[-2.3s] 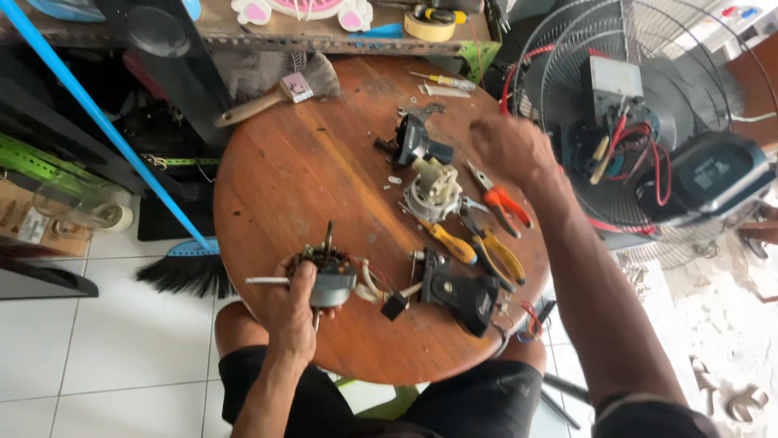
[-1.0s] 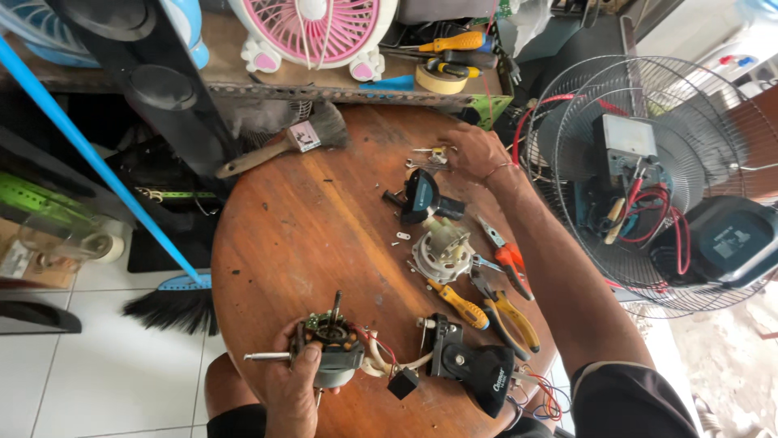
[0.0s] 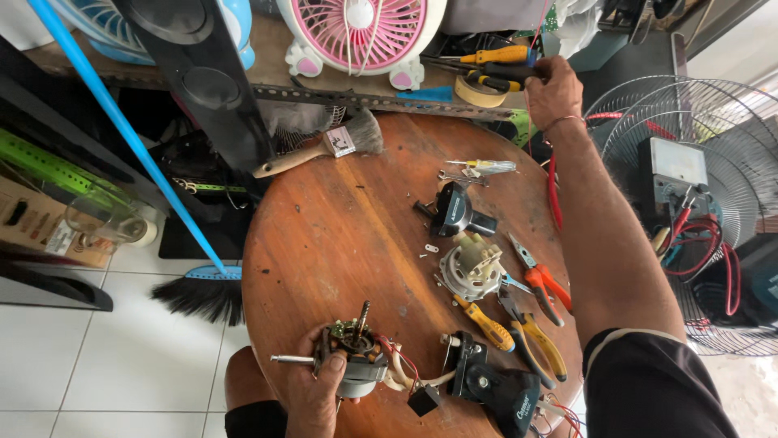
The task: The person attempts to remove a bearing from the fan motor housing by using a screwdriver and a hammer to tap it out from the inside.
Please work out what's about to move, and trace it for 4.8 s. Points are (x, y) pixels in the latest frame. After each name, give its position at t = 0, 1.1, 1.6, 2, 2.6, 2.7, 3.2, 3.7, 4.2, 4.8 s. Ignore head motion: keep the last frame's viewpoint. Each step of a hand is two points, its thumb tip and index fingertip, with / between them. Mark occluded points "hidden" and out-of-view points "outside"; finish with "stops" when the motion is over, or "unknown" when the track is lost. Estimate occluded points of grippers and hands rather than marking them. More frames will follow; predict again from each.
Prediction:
black-handled screwdriver: (498, 71) (508, 415) outside outside outside outside outside outside outside outside
metal motor housing with rotor shaft: (356, 376) (357, 367) (368, 374) (372, 371) (375, 384) (373, 382) (376, 381) (371, 381) (352, 385) (353, 387)
square motor stator with wires: (355, 347) (362, 344) (377, 354) (382, 353) (386, 365) (384, 362) (385, 361) (379, 362) (371, 378) (366, 371)
left hand: (342, 362)/(337, 335) (347, 346)/(344, 334) (345, 349)/(355, 339) (347, 349)/(357, 334) (353, 363)/(361, 345) (352, 362)/(359, 342) (351, 358)/(358, 337) (343, 360)/(352, 347) (400, 417)/(360, 351) (408, 401)/(346, 352)
right hand: (532, 84)/(534, 71) outside/(525, 390) outside outside outside outside outside outside outside outside

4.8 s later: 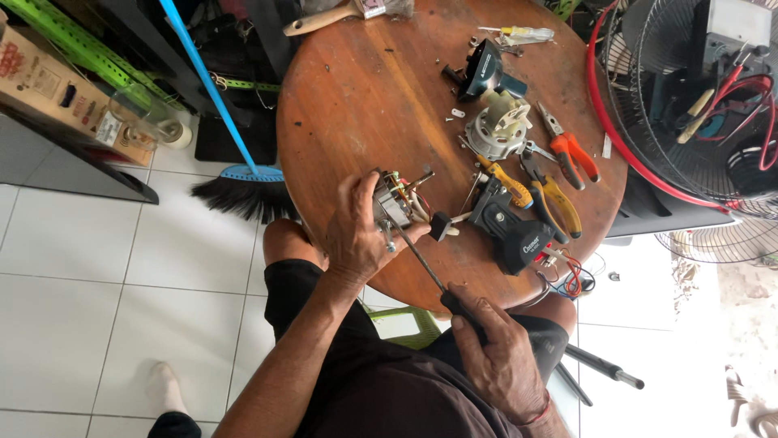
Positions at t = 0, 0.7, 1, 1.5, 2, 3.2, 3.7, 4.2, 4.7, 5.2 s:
black-handled screwdriver: (444, 291) (417, 296) (454, 307) (435, 294) (448, 293) (547, 139) stops
metal motor housing with rotor shaft: (382, 214) (381, 211) (375, 203) (371, 188) (374, 173) (349, 192) (299, 194) (309, 221) (406, 226) (461, 217)
square motor stator with wires: (394, 201) (393, 198) (389, 194) (389, 181) (390, 170) (375, 186) (407, 176) stops
left hand: (431, 233)/(377, 180) (432, 235)/(370, 185) (410, 222)/(370, 170) (393, 141)/(361, 176) (399, 208)/(378, 143) (374, 228)/(358, 161) (329, 230)/(306, 161) (346, 270)/(308, 172) (416, 288)/(436, 178) (415, 256)/(384, 150)
right hand: (458, 327)/(455, 292) (426, 338)/(429, 302) (462, 346)/(468, 310) (445, 327)/(444, 296) (460, 325)/(456, 297) (381, 248)/(370, 152) (397, 227)/(397, 151) (411, 223)/(399, 159) (427, 279)/(439, 222) (452, 258)/(470, 214)

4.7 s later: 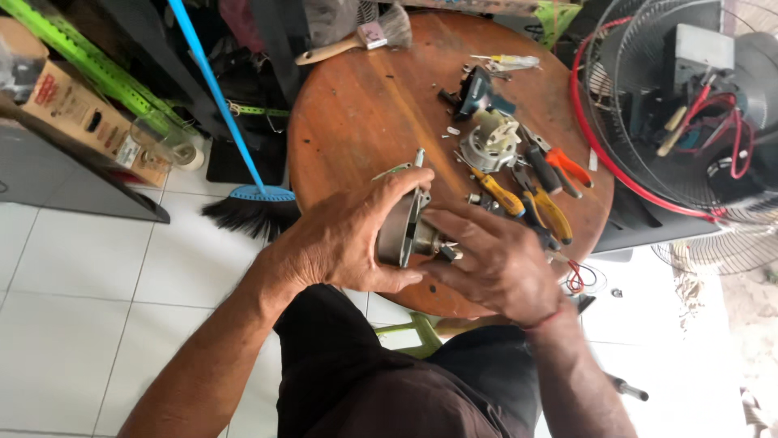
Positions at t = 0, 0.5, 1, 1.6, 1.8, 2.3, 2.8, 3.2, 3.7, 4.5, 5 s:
metal motor housing with rotor shaft: (402, 227) (455, 222) (446, 249) (406, 242) (367, 239) (332, 228) (431, 246) (432, 257) (409, 247) (415, 251) (421, 257)
motor housing with white plastic gearbox: (491, 141) (491, 141) (491, 141) (491, 141) (490, 136) (537, 141) (491, 241) (484, 242) (484, 252) (469, 261) (472, 261)
left hand: (412, 284)/(428, 184) (410, 250)/(382, 160) (465, 304)/(451, 216) (434, 281)/(419, 217) (382, 258)/(375, 217) (352, 249)/(335, 206) (464, 293)/(407, 192) (461, 304)/(403, 201) (416, 280)/(401, 210) (424, 283)/(415, 204) (431, 297)/(411, 205)
right hand: (422, 276)/(431, 223) (444, 257)/(460, 218) (445, 295)/(465, 248) (452, 258)/(466, 201) (481, 145)/(514, 106) (539, 149)/(561, 110) (483, 246)/(517, 211) (469, 263)/(518, 233) (517, 281)/(530, 229) (485, 297)/(510, 230) (495, 284)/(502, 226)

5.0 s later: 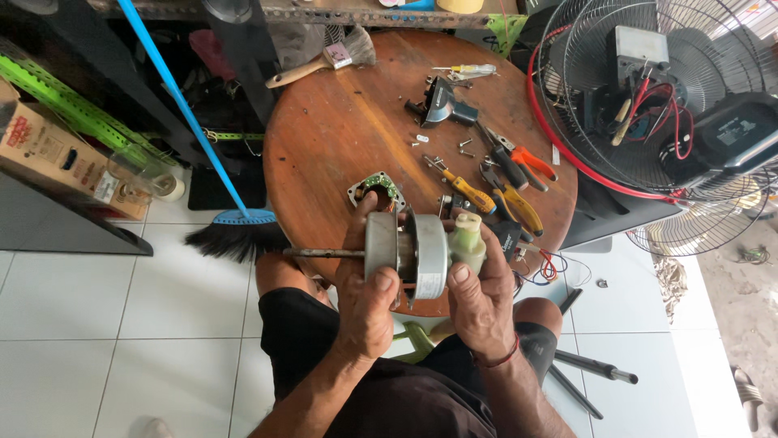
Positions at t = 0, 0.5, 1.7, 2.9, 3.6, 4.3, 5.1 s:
metal motor housing with rotor shaft: (383, 247) (388, 246) (396, 241) (382, 107) (370, 112) stops
motor housing with white plastic gearbox: (442, 253) (443, 247) (450, 245) (387, 244) (391, 247) (387, 256) (349, 235)
left hand: (397, 284)/(375, 202) (404, 281)/(375, 199) (411, 264)/(386, 197) (382, 80)/(358, 93) (406, 283)/(368, 230) (396, 280)/(364, 233) (366, 259)/(326, 213)
right hand: (461, 270)/(465, 216) (468, 260)/(460, 216) (477, 261)/(473, 223) (373, 267)/(397, 228) (516, 179)/(521, 172) (512, 217)/(522, 202) (488, 220)/(469, 191)

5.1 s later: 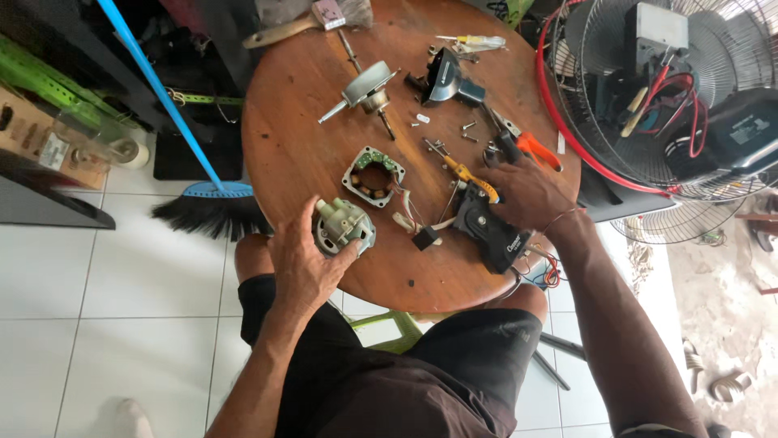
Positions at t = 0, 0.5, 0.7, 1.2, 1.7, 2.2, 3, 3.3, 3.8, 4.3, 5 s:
motor housing with white plastic gearbox: (343, 227) (340, 225) (344, 217) (340, 221) (339, 222) (341, 234) (356, 216) (370, 194) (367, 209) (367, 208) (373, 212)
yellow-handled screwdriver: (470, 179) (490, 164) (498, 157) (500, 190) (450, 267) (447, 257) (444, 213) (448, 204) (423, 194) (397, 201) (391, 203)
left hand: (360, 254)/(317, 202) (355, 248)/(324, 199) (357, 243)/(334, 196) (356, 248)/(332, 201) (366, 247)/(337, 196) (355, 240)/(337, 196) (384, 239)/(333, 193) (398, 222)/(348, 175) (393, 233)/(344, 190) (393, 229)/(342, 191) (395, 221)/(383, 198)
right hand: (489, 213)/(470, 180) (505, 179)/(495, 158) (528, 166)/(516, 157) (514, 225)/(520, 198) (472, 294)/(464, 273) (452, 280)/(465, 247) (451, 216)/(463, 193) (454, 204)/(467, 184) (417, 201)/(431, 178) (388, 186)/(425, 187) (388, 169)/(377, 176)

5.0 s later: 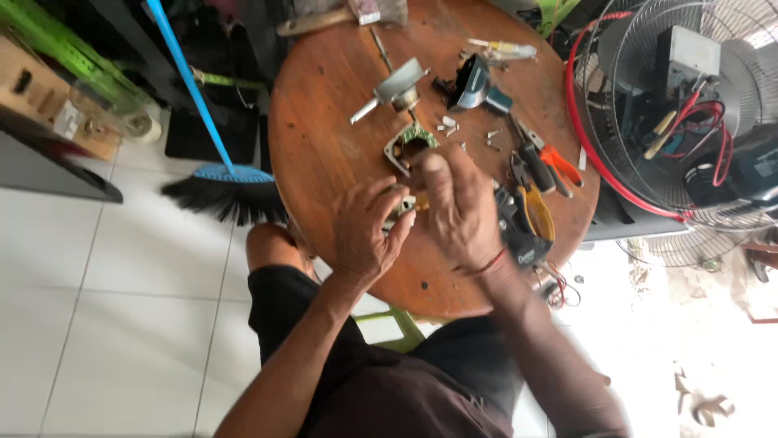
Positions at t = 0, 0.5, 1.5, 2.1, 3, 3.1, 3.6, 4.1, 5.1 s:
yellow-handled screwdriver: (423, 203) (429, 200) (442, 195) (433, 204) (439, 200) (435, 206) (437, 201) (429, 205) (439, 203)
left hand: (419, 221)/(410, 196) (412, 221)/(406, 218) (405, 226)/(411, 202) (407, 219)/(407, 210) stops
right hand: (426, 170)/(411, 175) (408, 184)/(410, 213) (422, 210)/(440, 187) (439, 202)/(445, 181) (438, 210)/(438, 184) (439, 208)/(440, 177) (434, 214)/(426, 182) (428, 201)/(445, 184) (445, 216)/(445, 188)

